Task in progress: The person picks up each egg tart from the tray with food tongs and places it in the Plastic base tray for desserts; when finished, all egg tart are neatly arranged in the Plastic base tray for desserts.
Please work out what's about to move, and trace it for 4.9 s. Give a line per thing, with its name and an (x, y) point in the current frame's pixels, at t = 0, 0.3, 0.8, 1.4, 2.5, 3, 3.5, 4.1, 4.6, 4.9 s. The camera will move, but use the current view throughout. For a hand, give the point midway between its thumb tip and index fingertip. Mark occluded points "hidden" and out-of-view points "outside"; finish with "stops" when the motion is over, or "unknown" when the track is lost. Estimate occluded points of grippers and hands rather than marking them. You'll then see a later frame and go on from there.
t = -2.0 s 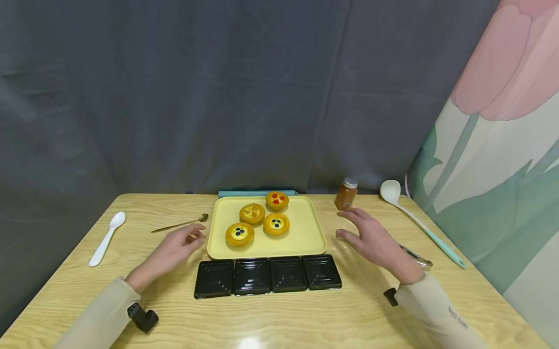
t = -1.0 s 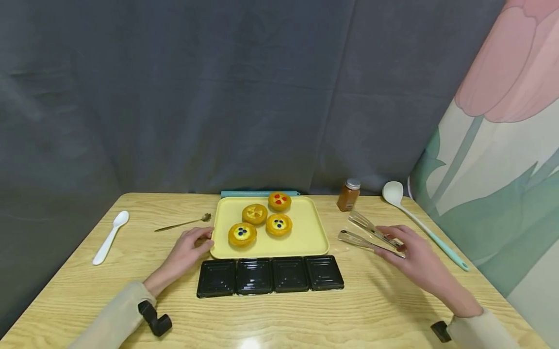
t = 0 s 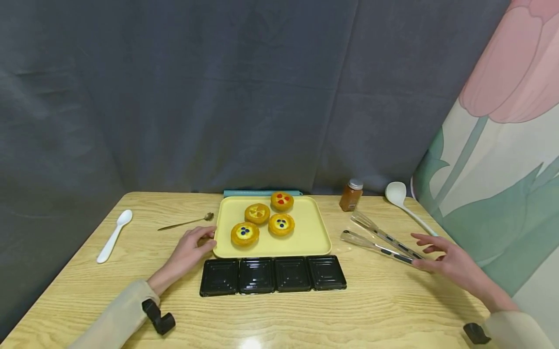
metal food tongs: (386, 243) (386, 243) (384, 242) (380, 240) (376, 242) (353, 243) (327, 235) (312, 231) stops
right hand: (419, 246) (414, 246) (403, 244) (394, 247) (390, 246) (366, 246) (341, 239) (328, 235) stops

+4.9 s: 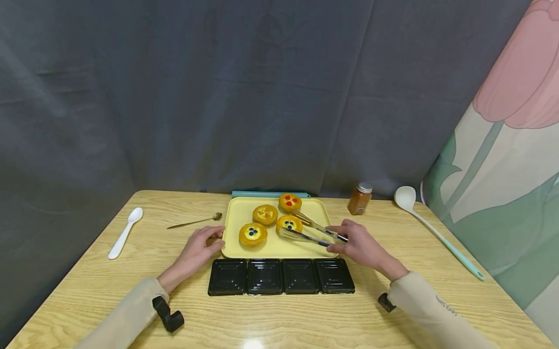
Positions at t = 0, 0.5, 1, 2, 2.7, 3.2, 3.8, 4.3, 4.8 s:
metal food tongs: (317, 233) (317, 233) (325, 236) (356, 263) (375, 279) (377, 285) (377, 281) (368, 263) (346, 238)
blueberry egg tart: (289, 227) (289, 227) (294, 228) (318, 249) (333, 262) (335, 269) stops
right hand: (333, 238) (334, 239) (340, 242) (372, 269) (390, 287) (393, 294) (394, 289) (383, 271) (362, 245)

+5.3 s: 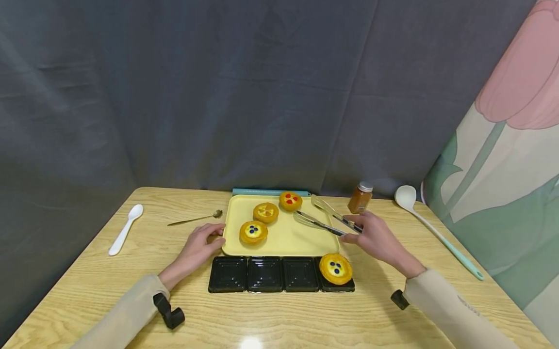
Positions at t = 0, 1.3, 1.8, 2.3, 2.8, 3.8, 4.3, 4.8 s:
metal food tongs: (332, 221) (314, 210) (314, 210) (315, 212) (320, 216) (341, 244) (344, 265) (347, 276)
strawberry egg tart: (291, 201) (291, 201) (290, 201) (292, 202) (294, 205) (301, 227) (300, 246) (300, 261)
right hand: (349, 228) (331, 216) (331, 217) (333, 218) (337, 224) (357, 251) (360, 273) (362, 285)

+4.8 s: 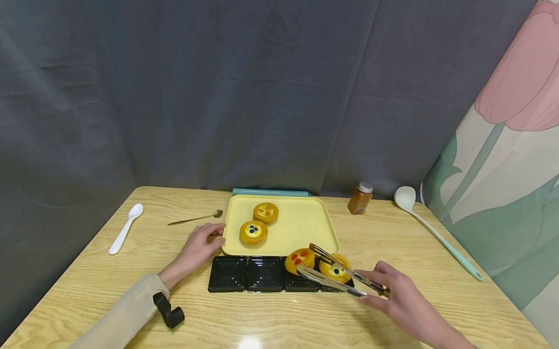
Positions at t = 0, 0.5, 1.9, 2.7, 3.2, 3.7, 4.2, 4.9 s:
metal food tongs: (347, 276) (346, 276) (342, 259) (318, 232) (305, 221) (295, 218) stops
right hand: (362, 285) (360, 286) (358, 269) (334, 241) (322, 230) (310, 226) stops

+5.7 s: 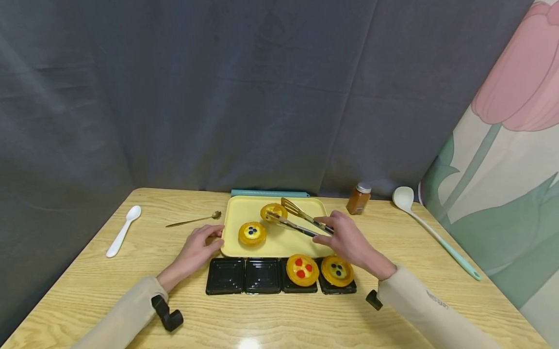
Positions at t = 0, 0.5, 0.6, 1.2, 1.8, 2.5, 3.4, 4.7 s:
metal food tongs: (303, 222) (307, 236) (307, 240) (306, 263) (301, 275) (302, 275) (290, 248) (278, 238)
yellow fruit egg tart: (273, 213) (274, 226) (273, 229) (266, 250) (261, 266) stops
right hand: (320, 230) (325, 245) (326, 249) (324, 271) (319, 282) (320, 282) (310, 256) (296, 244)

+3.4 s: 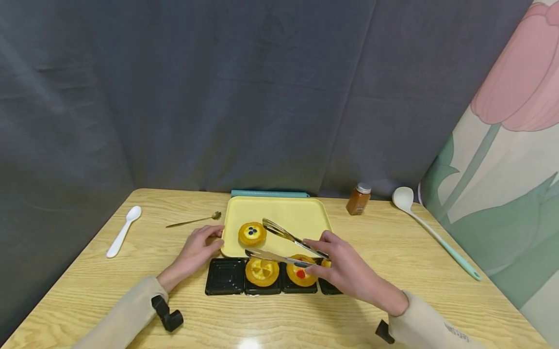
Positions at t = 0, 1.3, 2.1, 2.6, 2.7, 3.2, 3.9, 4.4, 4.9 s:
metal food tongs: (290, 248) (278, 238) (277, 238) (271, 247) (267, 250) (260, 268) (258, 271) (271, 266) (330, 256)
blueberry egg tart: (252, 234) (252, 233) (251, 233) (241, 243) (237, 246) (227, 264) (227, 270) stops
right hand: (310, 256) (295, 244) (296, 245) (291, 253) (289, 255) (280, 272) (279, 275) (293, 271) (344, 264)

